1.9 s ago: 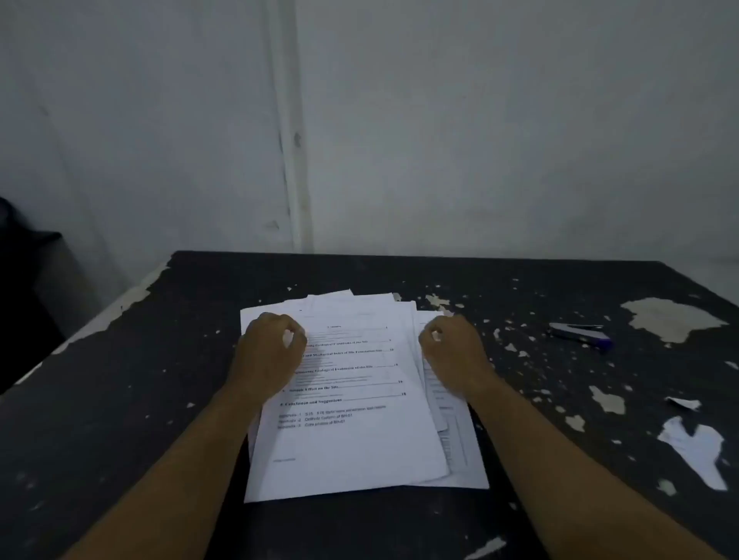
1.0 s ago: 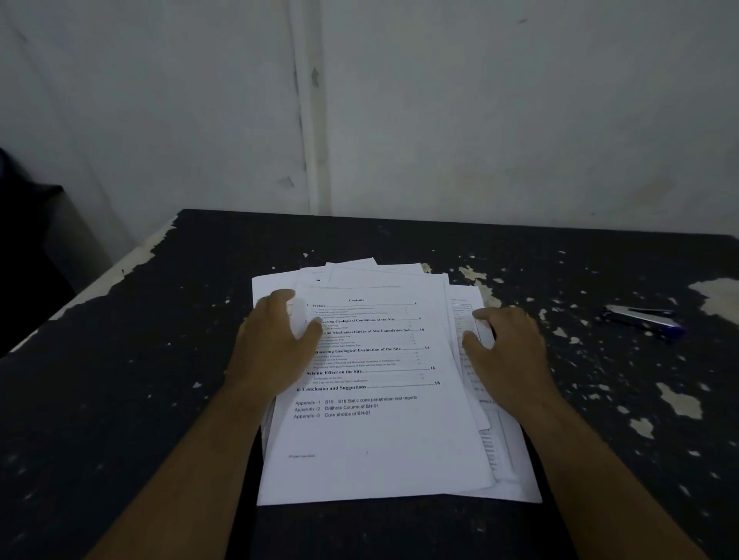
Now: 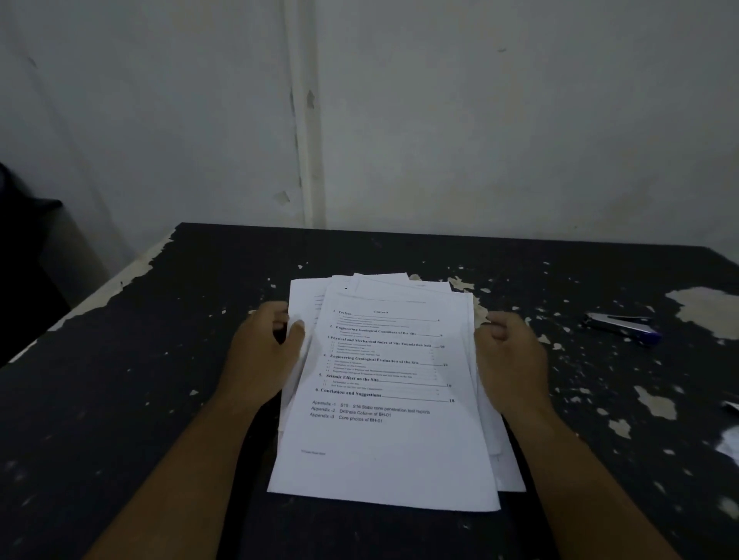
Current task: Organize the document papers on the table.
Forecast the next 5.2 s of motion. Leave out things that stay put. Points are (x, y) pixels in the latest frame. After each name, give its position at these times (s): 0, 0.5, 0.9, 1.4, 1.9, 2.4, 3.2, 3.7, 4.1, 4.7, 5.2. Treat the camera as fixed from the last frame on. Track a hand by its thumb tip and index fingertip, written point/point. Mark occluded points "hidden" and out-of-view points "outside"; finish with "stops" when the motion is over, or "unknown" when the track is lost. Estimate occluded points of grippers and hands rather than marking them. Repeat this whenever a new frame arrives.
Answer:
stack of printed white papers: (387, 387) (390, 382) (391, 383) (393, 379) (397, 379) (395, 378) (394, 373) (399, 370) (396, 370) (393, 369) (435, 332)
left hand: (297, 320)/(291, 307) (339, 328)/(329, 304) (325, 319)/(321, 313) (314, 329)/(313, 340) (318, 357)/(313, 379) (353, 394)/(326, 372) (369, 445)/(333, 344) (350, 351)/(332, 361) (331, 362)/(312, 352) (330, 358)/(312, 353) (339, 280)/(354, 320)
right hand: (487, 331)/(480, 320) (472, 321)/(467, 313) (470, 320)/(463, 313) (476, 326)/(478, 355) (480, 347)/(488, 377) (486, 381)/(497, 401) (463, 476)/(466, 368) (477, 342)/(483, 370) (448, 341)/(463, 351) (434, 345)/(425, 336) (463, 295)/(446, 261)

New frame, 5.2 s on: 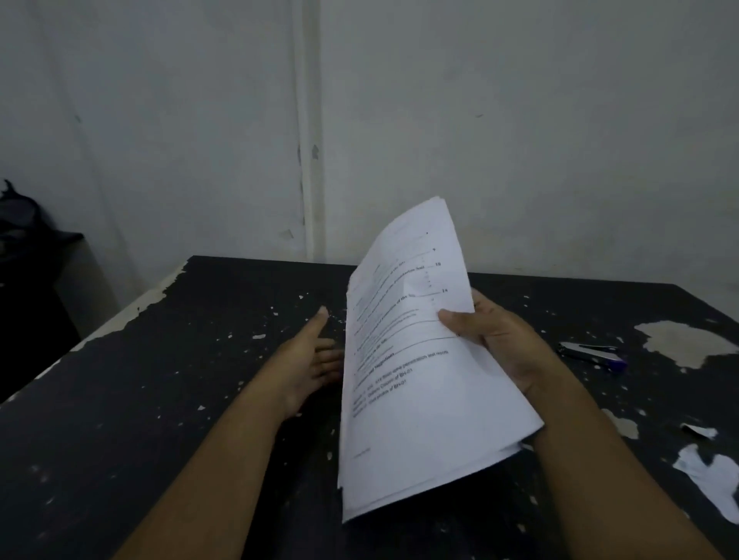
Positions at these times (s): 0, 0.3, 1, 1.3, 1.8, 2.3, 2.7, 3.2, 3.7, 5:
stack of printed white papers: (416, 352) (408, 365) (392, 288) (398, 257) (399, 280) (392, 283) (388, 283) (388, 283) (389, 285) (404, 292)
left hand: (335, 308)/(347, 344) (365, 346)/(379, 338) (346, 288)/(344, 274) (343, 256)/(346, 244) (340, 244)/(347, 239) (325, 201)/(338, 211) (333, 183)/(311, 176) (306, 157)/(322, 178) (341, 162)/(328, 182) (323, 257)/(345, 257)
right hand: (439, 320)/(425, 291) (453, 345)/(440, 317) (449, 297)/(440, 281) (455, 276)/(444, 260) (467, 250)/(453, 241) (475, 208)/(455, 212) (490, 180)/(458, 192) (482, 159)/(471, 202) (499, 163)/(481, 195) (493, 267)/(474, 284)

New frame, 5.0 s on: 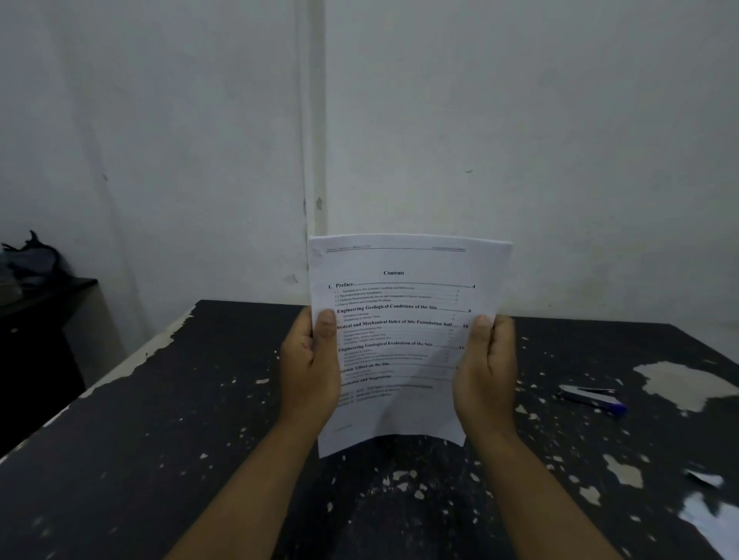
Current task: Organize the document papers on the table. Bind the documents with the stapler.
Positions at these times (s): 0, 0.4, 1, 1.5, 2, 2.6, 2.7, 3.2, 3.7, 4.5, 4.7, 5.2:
stack of printed white papers: (401, 341) (402, 340) (401, 337) (401, 336) (400, 336) (402, 336) (404, 336) (407, 347) (405, 353) (418, 357) stops
purple and silver stapler: (592, 400) (592, 400) (592, 400) (562, 400) (535, 400) (508, 389) (487, 372) (395, 201) (353, 215) (381, 242) (386, 247) (396, 239)
left hand: (326, 308)/(346, 308) (345, 290)/(350, 291) (346, 279)/(356, 291) (339, 273)/(354, 288) (337, 276)/(347, 287) (341, 275)/(357, 283) (341, 274)/(361, 281) (371, 288)/(381, 281) (373, 277)/(384, 294) (404, 279)/(401, 290) (411, 280)/(404, 292) (404, 276)/(401, 293)
right hand: (484, 316)/(467, 332) (502, 271)/(473, 296) (524, 383)/(541, 373) (563, 397)/(559, 387) (544, 355)/(524, 364) (535, 315)/(499, 342) (516, 295)/(481, 327) (481, 118)/(425, 164) (447, 109)/(398, 164) (470, 116)/(424, 182) (470, 114)/(430, 185) (480, 112)/(428, 184)

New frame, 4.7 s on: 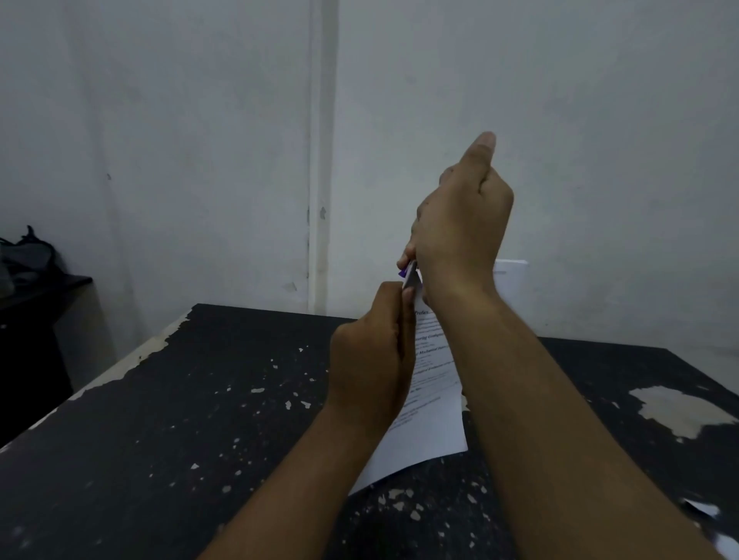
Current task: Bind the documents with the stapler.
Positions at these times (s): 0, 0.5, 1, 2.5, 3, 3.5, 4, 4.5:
stack of printed white papers: (430, 375) (427, 378) (415, 381) (410, 385) (403, 387) (399, 391) (403, 404) (401, 416)
purple and silver stapler: (410, 269) (416, 263) hidden (466, 298) (456, 358) (455, 366) (448, 348) (458, 356)
left hand: (421, 298)/(411, 308) (415, 294)/(407, 309) (396, 298)/(395, 325) (388, 304)/(393, 330) (387, 290)/(394, 319) (399, 285)/(406, 291) (405, 308)/(404, 313) (401, 328)/(401, 318)
right hand: (486, 138)/(443, 204) (495, 137)/(441, 203) (465, 156)/(453, 191) (516, 248)/(493, 253) (399, 253)/(404, 275) (404, 271)/(408, 281) (458, 263)/(443, 265) (478, 316)/(473, 311)

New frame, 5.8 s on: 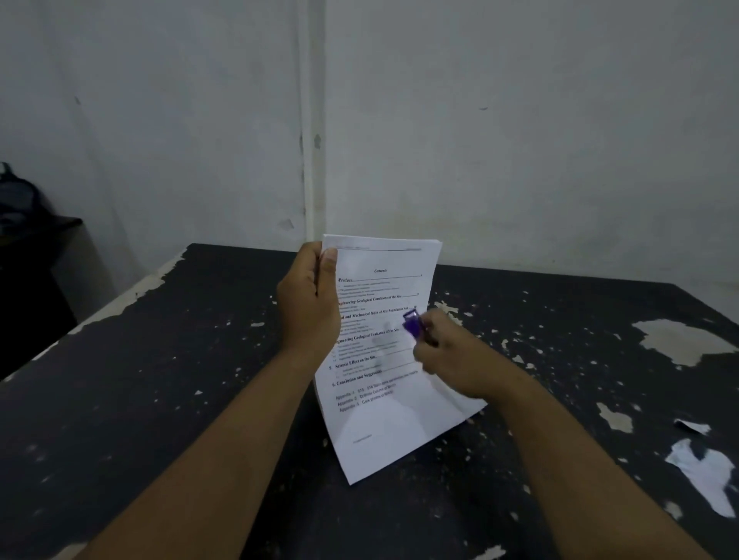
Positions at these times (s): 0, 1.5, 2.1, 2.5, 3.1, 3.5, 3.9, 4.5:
stack of printed white papers: (381, 346) (407, 271) (406, 297) (404, 314) (393, 341) (392, 360) (397, 371) (407, 379)
purple and silver stapler: (417, 327) (458, 170) (445, 177) (431, 175) (431, 217) (437, 233) (442, 230) (457, 235)
left hand: (328, 249)/(337, 262) (351, 207)/(359, 210) (351, 179)/(368, 186) (382, 198)/(393, 202) (409, 231)/(412, 220) (413, 249)/(410, 244) (416, 255)/(410, 247) (425, 248)/(423, 247)
right hand: (407, 346)/(408, 336) (423, 175)/(437, 188) (412, 159)/(421, 161) (391, 200)/(403, 166) (400, 246)/(388, 206) (411, 257)/(410, 234) (417, 245)/(430, 243) (433, 258)/(434, 238)

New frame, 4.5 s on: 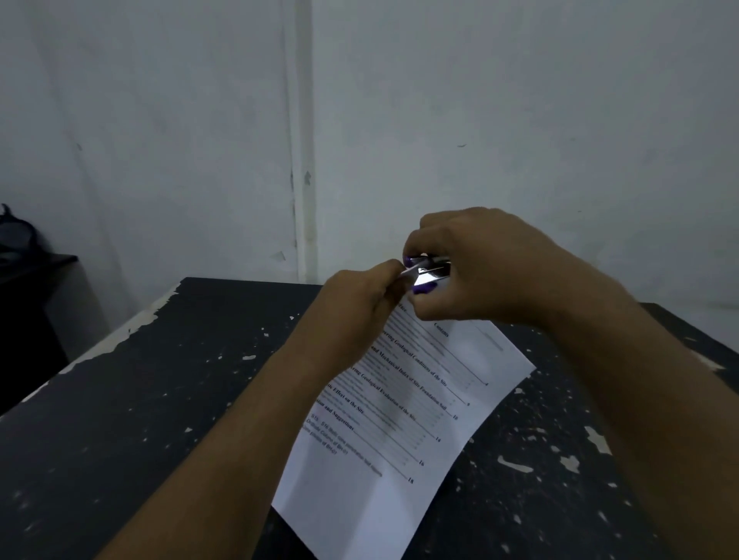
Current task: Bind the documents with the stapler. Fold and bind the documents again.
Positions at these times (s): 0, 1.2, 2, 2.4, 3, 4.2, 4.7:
stack of printed white papers: (393, 410) (378, 437) (375, 457) (367, 449) (370, 432) (367, 421) (371, 422)
purple and silver stapler: (430, 272) (438, 346) (491, 385) stops
left hand: (405, 282)/(404, 280) (333, 329)/(339, 353) (328, 350)/(336, 342) (351, 355)/(365, 342) (365, 369)/(371, 360) (357, 353)/(369, 346) (352, 345)/(360, 354)
right hand: (410, 294)/(412, 273) (416, 348)/(434, 342) (380, 352)/(374, 347) (369, 351)/(355, 345) (384, 355)/(373, 357) (367, 353)/(377, 340) (358, 358)/(358, 341)

